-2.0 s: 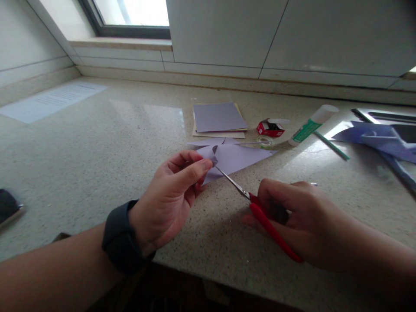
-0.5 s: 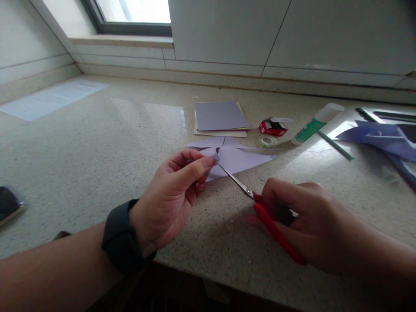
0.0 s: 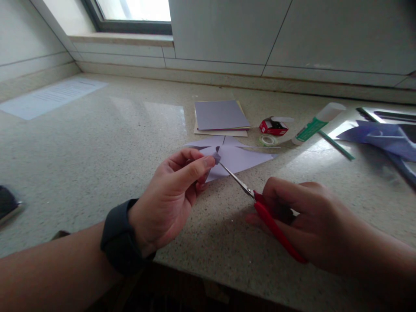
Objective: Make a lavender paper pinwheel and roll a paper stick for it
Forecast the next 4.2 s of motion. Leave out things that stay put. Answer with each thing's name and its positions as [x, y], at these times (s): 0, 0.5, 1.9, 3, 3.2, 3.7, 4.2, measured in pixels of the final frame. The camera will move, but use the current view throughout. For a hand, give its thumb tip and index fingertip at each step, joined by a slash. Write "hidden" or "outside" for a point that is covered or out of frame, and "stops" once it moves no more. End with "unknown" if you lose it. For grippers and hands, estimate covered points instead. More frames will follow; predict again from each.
lavender paper square with diagonal cuts: [226, 158] [225, 158] [224, 158] [224, 167] [222, 168] [236, 194] [244, 194]
red-handled scissors: [259, 199] [259, 199] [280, 176] [321, 164] [331, 175] [377, 191] [359, 180]
left hand: [219, 160]/[205, 161] [218, 160]/[206, 162] [216, 159]/[203, 162] [224, 203]/[228, 203] [219, 196]/[224, 195] [228, 213]/[232, 213] [227, 220]/[233, 220]
right hand: [250, 213]/[273, 220] [252, 211]/[274, 219] [263, 189]/[290, 195] [306, 168]/[307, 163] [314, 175]/[314, 170] [342, 176]/[344, 178] unknown

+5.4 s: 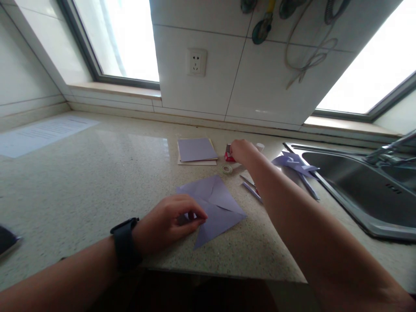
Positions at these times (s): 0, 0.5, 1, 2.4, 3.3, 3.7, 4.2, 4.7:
small metal thumbtack: hidden hidden hidden hidden [225, 185] [214, 199] [218, 196] [219, 197]
left hand: [200, 223]/[205, 222] [199, 222]/[205, 221] [200, 223]/[205, 222] [199, 222]/[204, 221] [201, 214]/[204, 213] [204, 208]/[201, 206] [205, 216]/[205, 217] [206, 227]/[202, 224]
right hand: [230, 157]/[234, 152] [229, 156]/[232, 151] [229, 154]/[233, 149] [228, 154]/[230, 149] [225, 186]/[226, 186] [216, 202]/[216, 200] [221, 198]/[218, 198] [223, 199]/[220, 199]

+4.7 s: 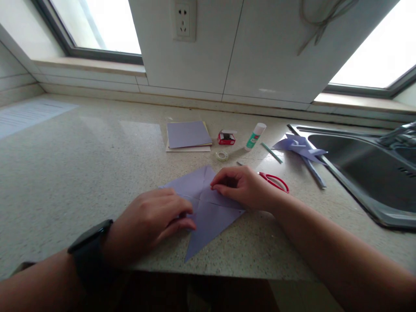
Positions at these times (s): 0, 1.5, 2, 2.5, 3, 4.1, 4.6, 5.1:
small metal thumbtack: [211, 187] [214, 186] [215, 186] [215, 187] [215, 187] [216, 184] [230, 174] [229, 177]
left hand: [193, 223]/[189, 219] [189, 236]/[198, 232] [183, 227]/[200, 216] [182, 229]/[200, 223] [182, 225]/[199, 219] [186, 223]/[200, 202] [186, 228]/[198, 230] [182, 227]/[193, 229]
right hand: [214, 189]/[212, 189] [216, 188]/[213, 188] [217, 189]/[214, 189] [217, 189]/[215, 189] [217, 190]/[215, 190] [220, 185]/[218, 186] [235, 176]/[232, 177] [246, 199]/[239, 193]

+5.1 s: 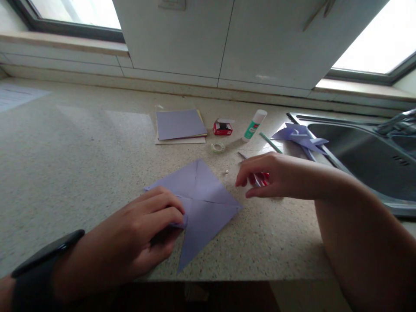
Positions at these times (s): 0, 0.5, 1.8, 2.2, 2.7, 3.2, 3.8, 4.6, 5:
left hand: [173, 229]/[185, 231] [173, 229]/[185, 232] [168, 239]/[202, 213] [168, 238]/[201, 212] [167, 237]/[199, 214] [168, 237]/[200, 213] [166, 238]/[201, 209] [168, 239]/[199, 211] [170, 238]/[200, 210]
right hand: [245, 194]/[237, 188] [227, 207]/[225, 207] [206, 195]/[207, 195] [211, 215]/[202, 214] [212, 215]/[198, 214] [212, 215]/[199, 214] [212, 216]/[199, 213] [243, 189]/[237, 188] [215, 173]/[213, 164]

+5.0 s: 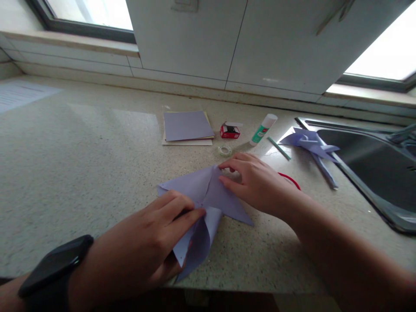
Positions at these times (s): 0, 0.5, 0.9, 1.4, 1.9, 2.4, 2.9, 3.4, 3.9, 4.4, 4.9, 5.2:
left hand: [175, 242]/[207, 215] [175, 242]/[207, 215] [177, 241]/[207, 216] [175, 245]/[205, 218] [176, 244]/[205, 221] [176, 243]/[206, 219] [176, 242]/[204, 220] [179, 242]/[206, 220] [179, 245]/[204, 223] [157, 182]/[164, 172] [160, 187]/[166, 181] [162, 185]/[164, 179]
right hand: [222, 177]/[220, 168] [223, 185]/[221, 181] [215, 206]/[211, 207] [219, 209]/[209, 209] [219, 210]/[208, 209] [220, 211]/[211, 211] [220, 210]/[209, 208] [221, 212]/[208, 209] [226, 213]/[207, 210] stops

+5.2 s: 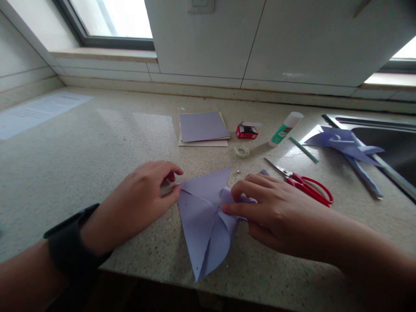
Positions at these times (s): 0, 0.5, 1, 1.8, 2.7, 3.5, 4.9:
left hand: [179, 186]/[180, 180] [181, 189]/[181, 184] [192, 191]/[195, 186] [208, 210]/[225, 199] [207, 212]/[221, 204] [208, 217]/[216, 210] [209, 219]/[216, 211]

